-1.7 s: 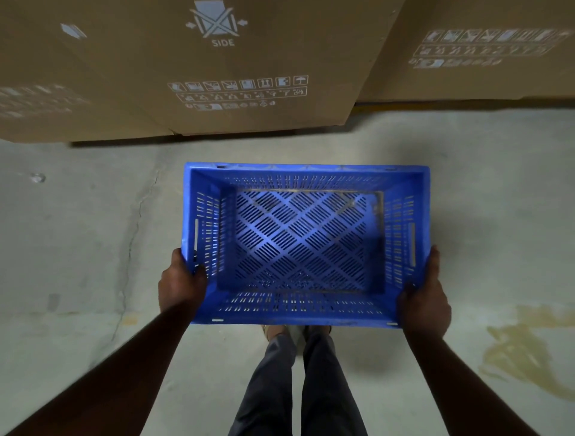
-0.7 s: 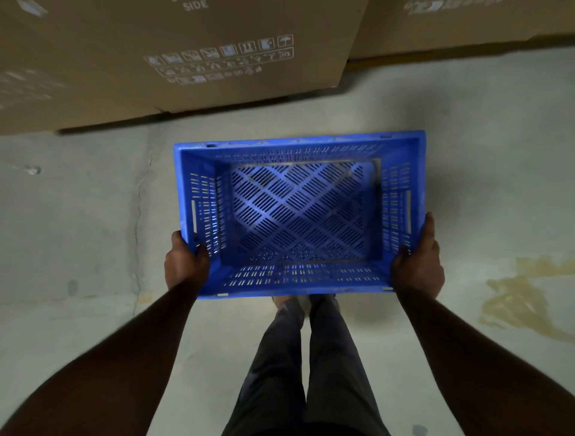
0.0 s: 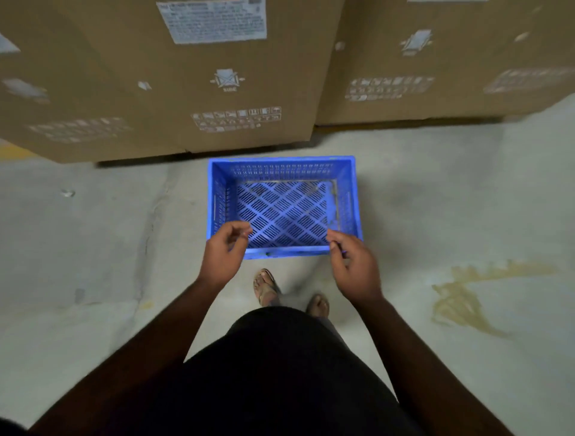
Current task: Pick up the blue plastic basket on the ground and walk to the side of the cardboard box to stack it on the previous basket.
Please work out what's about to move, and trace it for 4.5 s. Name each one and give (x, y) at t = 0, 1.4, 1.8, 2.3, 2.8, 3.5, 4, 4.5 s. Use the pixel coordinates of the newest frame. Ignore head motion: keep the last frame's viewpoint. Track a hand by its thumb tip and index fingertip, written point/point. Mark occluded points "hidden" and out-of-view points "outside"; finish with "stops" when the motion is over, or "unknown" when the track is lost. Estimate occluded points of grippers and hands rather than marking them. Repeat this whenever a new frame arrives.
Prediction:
left hand: (246, 235)/(249, 230) outside outside outside outside outside outside outside
right hand: (335, 244)/(329, 235) outside outside outside outside outside outside outside

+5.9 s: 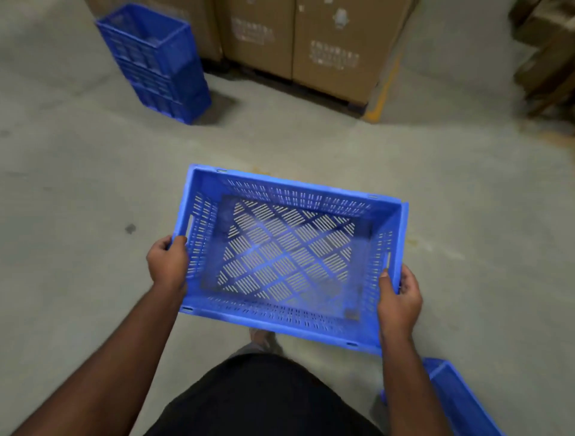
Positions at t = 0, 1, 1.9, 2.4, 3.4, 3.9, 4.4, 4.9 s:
blue plastic basket: (289, 257) (29, 196) outside outside outside outside outside outside
left hand: (184, 239)/(187, 241) outside outside outside outside outside outside outside
right hand: (382, 276)/(391, 265) (113, 169)/(118, 164) (30, 20)/(41, 21) outside outside outside outside outside

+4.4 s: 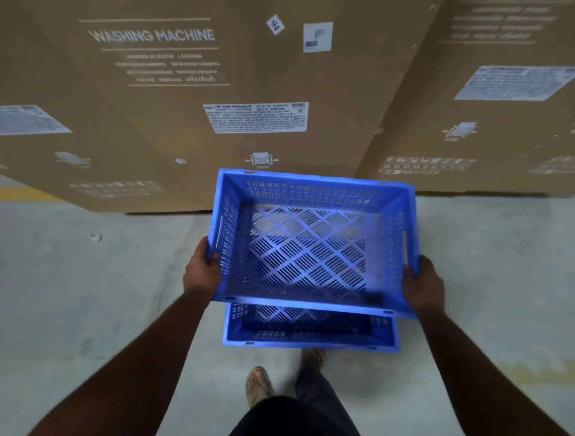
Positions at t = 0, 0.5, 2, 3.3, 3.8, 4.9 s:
blue plastic basket: (313, 245) (322, 227) (318, 292) (316, 315) (316, 315) hidden
left hand: (215, 254)/(207, 240) (231, 246)/(218, 229) (219, 312)/(205, 289) (207, 338)/(200, 317) outside outside
right hand: (407, 266)/(419, 261) (415, 258)/(433, 229) (418, 327)/(438, 296) (386, 341)/(388, 322) outside unknown

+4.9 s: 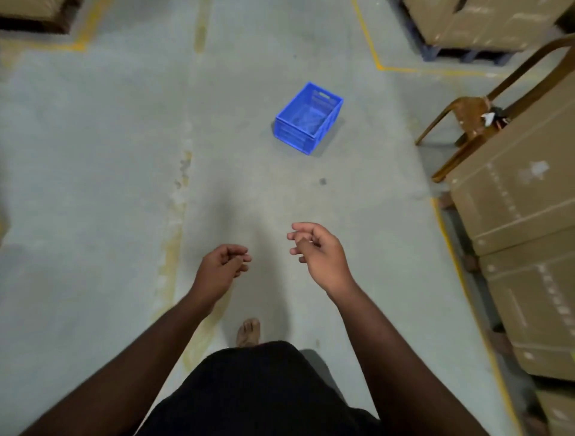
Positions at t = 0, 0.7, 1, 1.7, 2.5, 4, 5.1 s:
blue plastic basket: (308, 118) (308, 118) (308, 118) (308, 118) (313, 112) (289, 163) outside
left hand: (240, 261)/(245, 256) (342, 90)/(342, 89) (329, 66)/(327, 67) (317, 79)/(317, 81) (304, 124)/(298, 129) (365, 212)/(360, 228) outside
right hand: (300, 242)/(292, 231) (387, 78)/(383, 75) (367, 44)/(363, 42) (328, 75)/(325, 76) (327, 87)/(326, 84) (252, 94)/(252, 89) outside

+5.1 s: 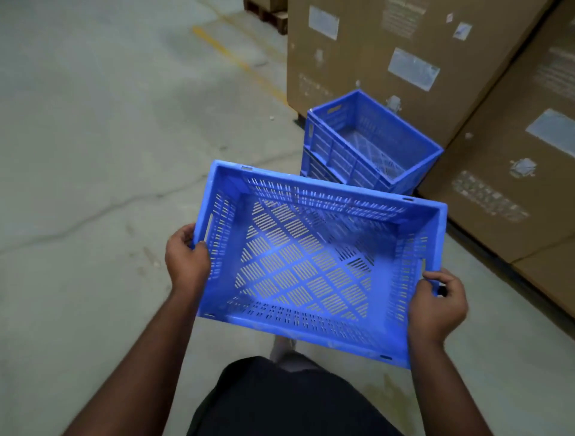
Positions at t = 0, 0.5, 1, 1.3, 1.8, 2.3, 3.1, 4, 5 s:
blue plastic basket: (316, 263) (323, 98) (371, 55) (389, 73) (390, 80) (393, 80) (403, 79) (405, 69) (414, 71)
left hand: (202, 248)/(201, 228) (248, 80)/(252, 71) (319, 41)/(327, 31) (339, 54)/(347, 49) (346, 55)/(352, 53) (344, 66)/(345, 65) (354, 64)/(355, 63) (355, 55)/(355, 55) (365, 54)/(365, 57)
right hand: (425, 287)/(424, 273) (411, 131)/(410, 123) (437, 86)/(441, 82) (450, 101)/(455, 101) (445, 107)/(452, 109) (432, 124)/(437, 136) (447, 123)/(465, 118) (450, 114)/(466, 112) (458, 115)/(476, 107)

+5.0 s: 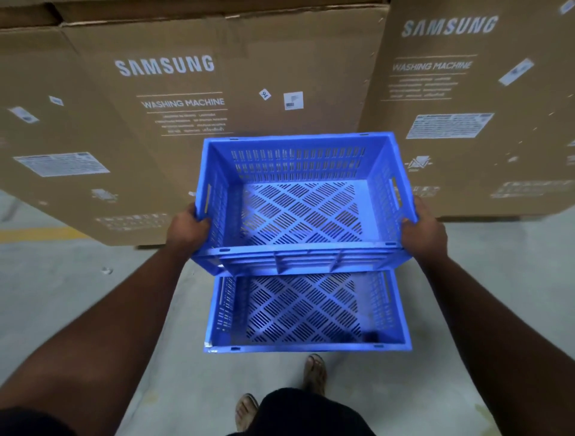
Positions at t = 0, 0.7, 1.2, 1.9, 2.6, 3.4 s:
blue plastic basket: (304, 204) (305, 230) (309, 264) (314, 296) (312, 284) (316, 289)
left hand: (207, 220)/(205, 214) (203, 247)/(197, 240) (200, 273)/(196, 263) (197, 314)/(189, 306) (197, 298)/(188, 286) (217, 303)/(195, 269)
right hand: (407, 223)/(411, 197) (415, 249)/(420, 221) (428, 296)/(430, 261) (438, 324)/(438, 288) (437, 312)/(443, 275) (380, 312)/(387, 279)

